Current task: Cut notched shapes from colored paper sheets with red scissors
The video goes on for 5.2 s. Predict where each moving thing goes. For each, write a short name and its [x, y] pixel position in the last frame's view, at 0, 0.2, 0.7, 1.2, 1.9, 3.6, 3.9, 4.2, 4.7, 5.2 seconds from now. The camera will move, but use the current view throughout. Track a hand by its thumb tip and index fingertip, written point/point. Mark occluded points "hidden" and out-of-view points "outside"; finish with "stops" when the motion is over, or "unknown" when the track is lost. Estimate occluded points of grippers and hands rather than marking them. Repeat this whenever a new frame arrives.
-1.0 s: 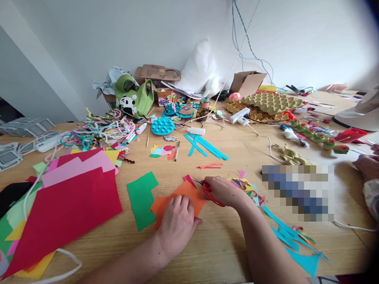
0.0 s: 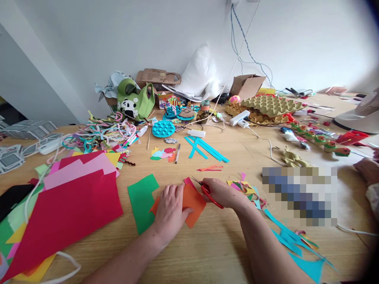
orange notched paper sheet: [181, 207] [181, 213] [180, 192] [203, 160] [203, 164] [188, 157] [187, 160] [188, 165] [189, 166] [181, 154]
red-handled scissors: [206, 191] [209, 190] [228, 168] [235, 168] [225, 171] [215, 172] [215, 173] [220, 171] stops
left hand: [188, 207]/[185, 186] [180, 199]/[185, 189] [175, 171]/[176, 167] [183, 154]/[189, 157] [189, 157]/[191, 159] unknown
right hand: [206, 193]/[206, 195] [206, 195]/[205, 193] [216, 162]/[211, 170] [235, 155]/[213, 165] [209, 168]/[207, 166] [201, 171]/[205, 172] [201, 172]/[204, 172] [205, 168]/[208, 172] [207, 167]/[209, 172] [211, 164]/[205, 172]

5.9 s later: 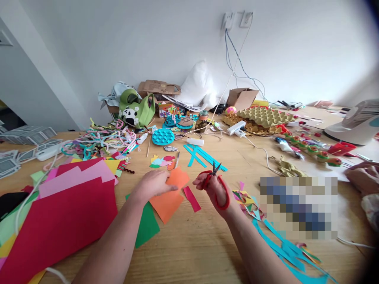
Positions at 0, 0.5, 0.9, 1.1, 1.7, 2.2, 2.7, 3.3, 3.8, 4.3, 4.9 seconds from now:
red-handled scissors: [214, 181] [209, 187] [192, 168] [197, 177] [195, 188] [199, 186] [196, 180] [196, 180] [196, 180] [199, 185] [190, 174]
left hand: [179, 188]/[168, 187] [208, 190]/[209, 189] [184, 171]/[190, 171] [188, 175]/[195, 176] [195, 178]/[198, 187] [200, 171]/[200, 187] [195, 166]/[196, 181] [196, 168]/[192, 187] [198, 169]/[196, 186] [199, 171]/[200, 185] [188, 161]/[192, 170]

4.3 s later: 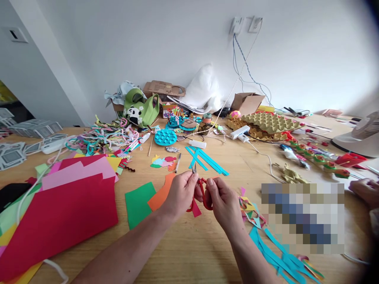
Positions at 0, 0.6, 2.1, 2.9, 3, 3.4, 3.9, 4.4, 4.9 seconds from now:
red-handled scissors: [199, 188] [190, 176] [188, 174] [193, 179] [193, 179] [193, 181] [196, 184] [195, 188] [190, 180]
left hand: [199, 173]/[199, 188] [190, 162]/[192, 172] [187, 163]/[189, 178] [192, 167]/[193, 183] [193, 168]/[194, 185] [195, 169]/[195, 187] [198, 172]/[197, 184] [201, 177]/[198, 185] [194, 170]/[191, 177]
right hand: [208, 181]/[208, 195] [199, 185]/[198, 193] [209, 181]/[206, 184] [207, 183]/[206, 187] [206, 183]/[205, 187] [204, 184]/[204, 188] [201, 183]/[199, 192] [206, 180]/[204, 191] [204, 181]/[198, 185]

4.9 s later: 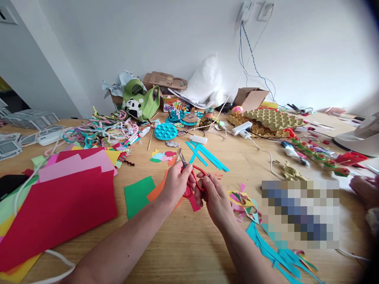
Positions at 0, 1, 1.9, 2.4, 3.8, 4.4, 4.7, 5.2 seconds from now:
orange notched paper sheet: [163, 192] [163, 192] [163, 192] [167, 193] [167, 192] [167, 181] [173, 175] [185, 168]
red-handled scissors: [191, 175] [190, 175] [198, 180] [218, 172] [219, 172] [221, 173] [214, 178] [215, 178]
left hand: [195, 165]/[192, 172] [192, 163]/[199, 168] [204, 168]/[207, 167] [168, 184]/[169, 171] [172, 181]/[169, 170] [174, 170]/[172, 158] [177, 163]/[174, 148] [181, 157]/[186, 156]
right hand: [205, 176]/[198, 180] [199, 179]/[200, 167] [195, 184]/[195, 175] [210, 173]/[215, 169] [210, 174]/[217, 168] [212, 173]/[218, 171] [208, 178]/[208, 175] [202, 178]/[208, 176]

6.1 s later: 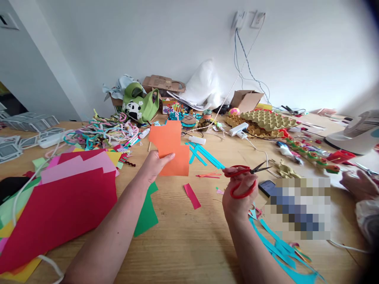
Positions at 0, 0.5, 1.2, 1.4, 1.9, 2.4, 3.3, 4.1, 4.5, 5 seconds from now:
orange notched paper sheet: [171, 148] [175, 154] [182, 162] [181, 164] [175, 181] [176, 186] [203, 171] [197, 158] [185, 156] [179, 160]
red-handled scissors: [246, 177] [236, 172] [204, 181] [204, 182] [220, 176] [216, 177] [227, 175] [229, 177] [221, 176] [217, 177]
right hand: [253, 176]/[236, 173] [226, 167]/[229, 170] [193, 182]/[201, 178] [192, 183]/[200, 179] [215, 172]/[214, 172] [205, 176]/[209, 172] [215, 172]/[220, 173] [215, 174]/[217, 170] [209, 173]/[212, 171] [210, 174]/[211, 174]

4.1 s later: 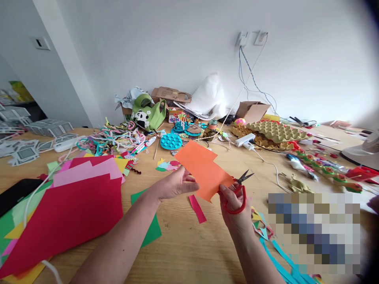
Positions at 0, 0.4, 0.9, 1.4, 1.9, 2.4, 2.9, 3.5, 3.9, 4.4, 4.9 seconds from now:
orange notched paper sheet: [203, 169] [191, 166] [185, 169] [185, 188] [171, 174] [169, 186] [187, 191] [101, 185] [96, 193] [171, 214] hidden
red-handled scissors: [237, 190] [228, 188] [224, 189] [220, 192] [250, 185] [211, 192] [218, 191] [220, 190] [221, 190] [231, 187] [228, 185]
left hand: [198, 179]/[200, 165] [184, 161]/[185, 156] [179, 160]/[181, 154] [189, 176]/[192, 175] [169, 157]/[171, 153] [176, 166]/[179, 165] [192, 186]/[191, 182] [108, 178]/[108, 173] [103, 187]/[105, 178] [174, 202]/[174, 195] unknown
right hand: [221, 186]/[224, 182] [216, 185]/[219, 183] [216, 186]/[217, 186] [207, 190]/[214, 189] [237, 179]/[243, 181] [201, 191]/[206, 188] [205, 188]/[209, 187] [208, 186]/[211, 186] [208, 186]/[211, 187] [221, 181]/[225, 183] [217, 181]/[221, 183]

